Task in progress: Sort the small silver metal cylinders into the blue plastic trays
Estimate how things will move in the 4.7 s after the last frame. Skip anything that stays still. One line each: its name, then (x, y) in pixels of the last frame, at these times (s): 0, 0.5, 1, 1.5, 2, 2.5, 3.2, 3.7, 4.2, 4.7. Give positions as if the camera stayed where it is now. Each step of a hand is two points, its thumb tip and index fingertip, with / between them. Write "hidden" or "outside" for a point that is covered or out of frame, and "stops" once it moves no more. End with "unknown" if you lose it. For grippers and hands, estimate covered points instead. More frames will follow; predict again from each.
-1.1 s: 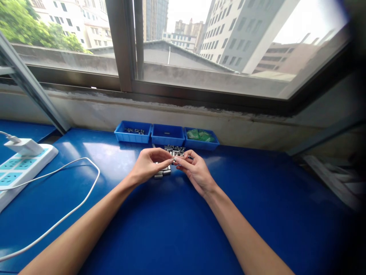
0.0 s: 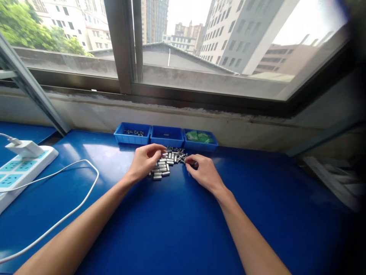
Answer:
small silver metal cylinder: hidden hidden (183, 162) (188, 152) (177, 161) (173, 163) (134, 133) hidden hidden hidden
small silver metal cylinder: hidden hidden hidden hidden hidden hidden hidden (185, 160) (178, 160) (177, 162)
left hand: (161, 151)/(166, 150) (162, 156)/(167, 155) (164, 158)/(169, 157) (165, 157)/(169, 155) (176, 165)/(179, 156) (174, 166)/(174, 164) (136, 131)/(133, 133) (164, 150)/(163, 150) (177, 163)/(178, 158) (178, 165)/(180, 162)
right hand: (188, 164)/(184, 163) (188, 164)/(185, 162) (185, 164)/(181, 161) (189, 152)/(193, 150) (178, 157)/(181, 157) (174, 159)/(179, 153) (187, 162)/(184, 161) (187, 163)/(184, 160) (184, 157)/(185, 153) (179, 160)/(181, 154)

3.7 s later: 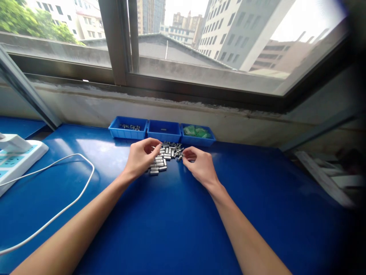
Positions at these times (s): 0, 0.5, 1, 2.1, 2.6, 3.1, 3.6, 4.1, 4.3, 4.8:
small silver metal cylinder: (182, 155) (176, 155) (175, 157) (142, 129) hidden hidden hidden hidden hidden hidden
small silver metal cylinder: hidden hidden hidden hidden hidden hidden (176, 152) (171, 155) (169, 156) (134, 125)
left hand: (162, 144)/(160, 144) (175, 158)/(175, 152) (176, 160)/(177, 157) (143, 129)/(142, 131) (135, 131)/(137, 129) (161, 145)/(164, 146) (168, 155)/(170, 153) (172, 159)/(173, 154) (171, 156)/(169, 156) (137, 125)/(133, 126)
right hand: (185, 158)/(182, 155) (182, 151)/(183, 148) (177, 154)/(179, 149) (184, 152)/(184, 152) (183, 156)/(182, 153) (182, 159)/(179, 159) (176, 152)/(178, 153) (173, 156)/(173, 154) (173, 156)/(171, 153) (180, 157)/(177, 155)

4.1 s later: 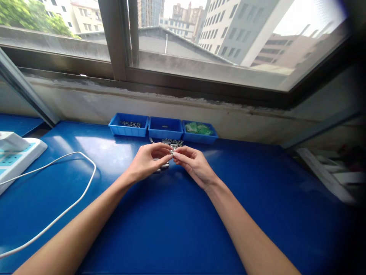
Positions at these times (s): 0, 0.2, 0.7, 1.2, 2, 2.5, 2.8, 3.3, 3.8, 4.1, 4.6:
small silver metal cylinder: (173, 153) (172, 153) (135, 122) hidden hidden hidden hidden hidden hidden hidden hidden
small silver metal cylinder: hidden hidden hidden hidden (176, 152) (156, 134) (134, 125) hidden hidden hidden hidden
left hand: (175, 156)/(175, 151) (174, 154)/(171, 153) (138, 122)/(134, 123) (153, 132)/(152, 132) (176, 155)/(178, 149) (158, 135)/(155, 134) (135, 123)/(131, 124) (148, 129)/(147, 129) (159, 138)/(160, 137) (162, 140)/(163, 139) (176, 153)/(177, 149)
right hand: (175, 154)/(175, 152) (175, 153)/(173, 150) (182, 154)/(179, 153) (180, 157)/(178, 155) (178, 151)/(180, 149) (180, 148)/(179, 151) (185, 152)/(183, 153) (185, 155)/(181, 153) (185, 158)/(180, 154) (182, 157)/(179, 153) (179, 153)/(181, 146)

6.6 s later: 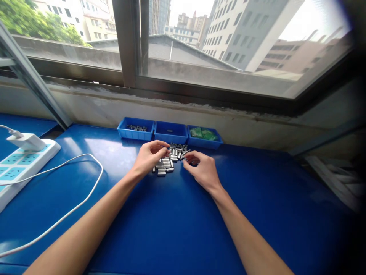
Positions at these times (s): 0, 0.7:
left hand: (170, 149)/(170, 147) (180, 159)/(181, 149)

